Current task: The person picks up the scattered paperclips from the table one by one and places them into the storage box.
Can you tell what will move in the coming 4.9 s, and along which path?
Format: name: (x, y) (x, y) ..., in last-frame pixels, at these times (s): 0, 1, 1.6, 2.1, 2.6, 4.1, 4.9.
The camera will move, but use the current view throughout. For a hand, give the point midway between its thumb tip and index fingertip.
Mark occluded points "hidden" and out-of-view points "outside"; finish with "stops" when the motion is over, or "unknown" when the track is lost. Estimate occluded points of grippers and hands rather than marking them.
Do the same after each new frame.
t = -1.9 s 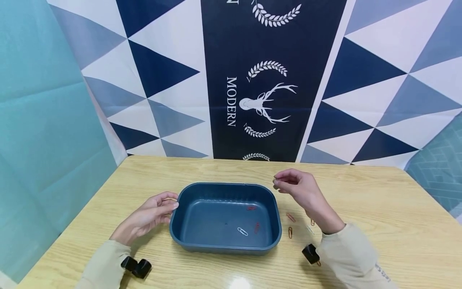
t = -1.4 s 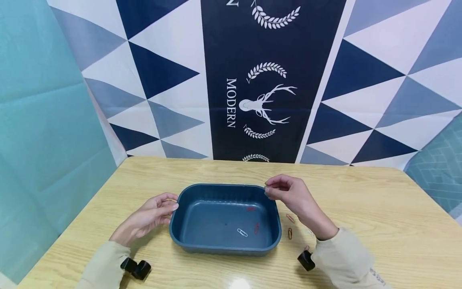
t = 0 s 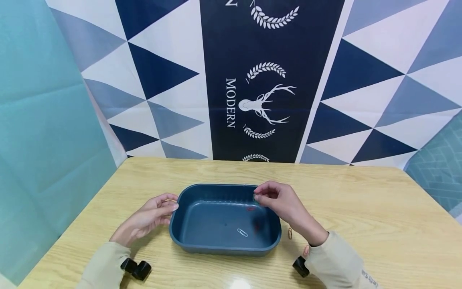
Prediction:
green paperclip: (255, 196) (237, 223) stops
right hand: (263, 195) (263, 196) (264, 193) (273, 188) (286, 191) (323, 214) (320, 222)

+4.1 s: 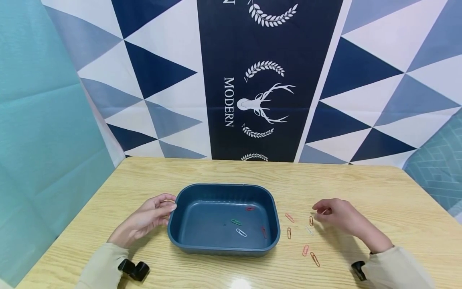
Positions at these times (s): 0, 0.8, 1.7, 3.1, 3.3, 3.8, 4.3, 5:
reddish-brown paperclip: (311, 220) (311, 219) (314, 220) (317, 221) (318, 221) (316, 220) (314, 219) (313, 206)
right hand: (322, 214) (319, 222) (326, 222) (327, 223) (328, 223) (326, 222) (324, 221) (321, 206)

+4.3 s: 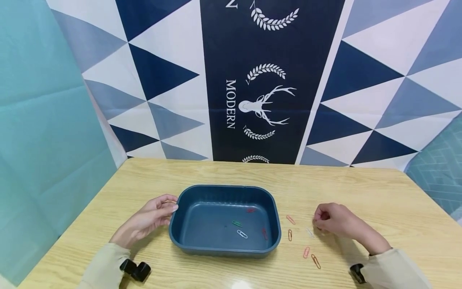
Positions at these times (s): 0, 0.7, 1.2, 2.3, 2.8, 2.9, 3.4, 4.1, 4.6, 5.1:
reddish-brown paperclip: (315, 221) (314, 207) (311, 203) (292, 202) (277, 203) (273, 201) (269, 200) (263, 221) stops
right hand: (324, 223) (322, 208) (319, 203) (300, 202) (285, 201) (282, 200) (277, 198) (279, 194) (279, 195) (283, 193)

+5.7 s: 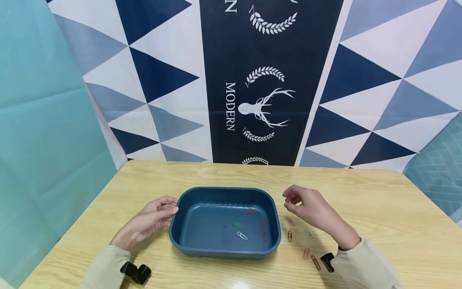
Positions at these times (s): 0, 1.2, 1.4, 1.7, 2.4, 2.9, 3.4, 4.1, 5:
pink paperclip: (290, 221) (289, 219) (289, 219) (289, 220) (289, 220) (288, 220) (288, 215) (289, 203) (285, 196)
right hand: (292, 201) (297, 219) (298, 220) (299, 221) (298, 222) (297, 221) (296, 215) (297, 205) (292, 195)

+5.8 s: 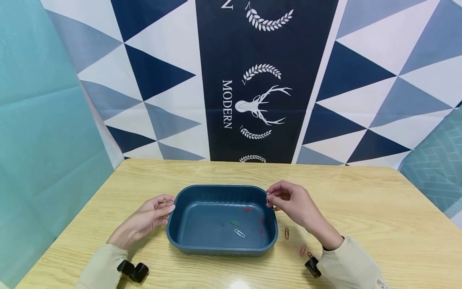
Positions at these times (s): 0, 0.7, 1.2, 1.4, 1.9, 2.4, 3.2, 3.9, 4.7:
pink paperclip: (269, 198) (262, 202) (243, 217) stops
right hand: (275, 196) (270, 200) (267, 203) (269, 202) (273, 198) (284, 193) (307, 205) (314, 227) (316, 230)

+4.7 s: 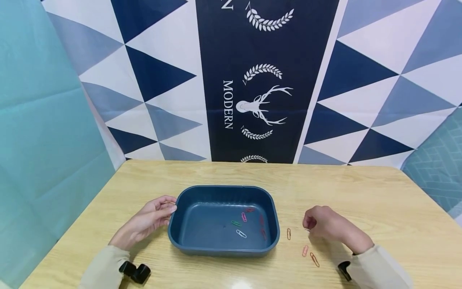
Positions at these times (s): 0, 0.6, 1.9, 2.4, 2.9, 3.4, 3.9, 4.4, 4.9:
white paperclip: (308, 230) (306, 226) (301, 207) (295, 205) (292, 210) (288, 209) (282, 210) (273, 212) (270, 214)
right hand: (318, 231) (317, 229) (308, 210) (301, 208) (298, 210) (295, 210) (288, 209) (281, 211) (278, 214)

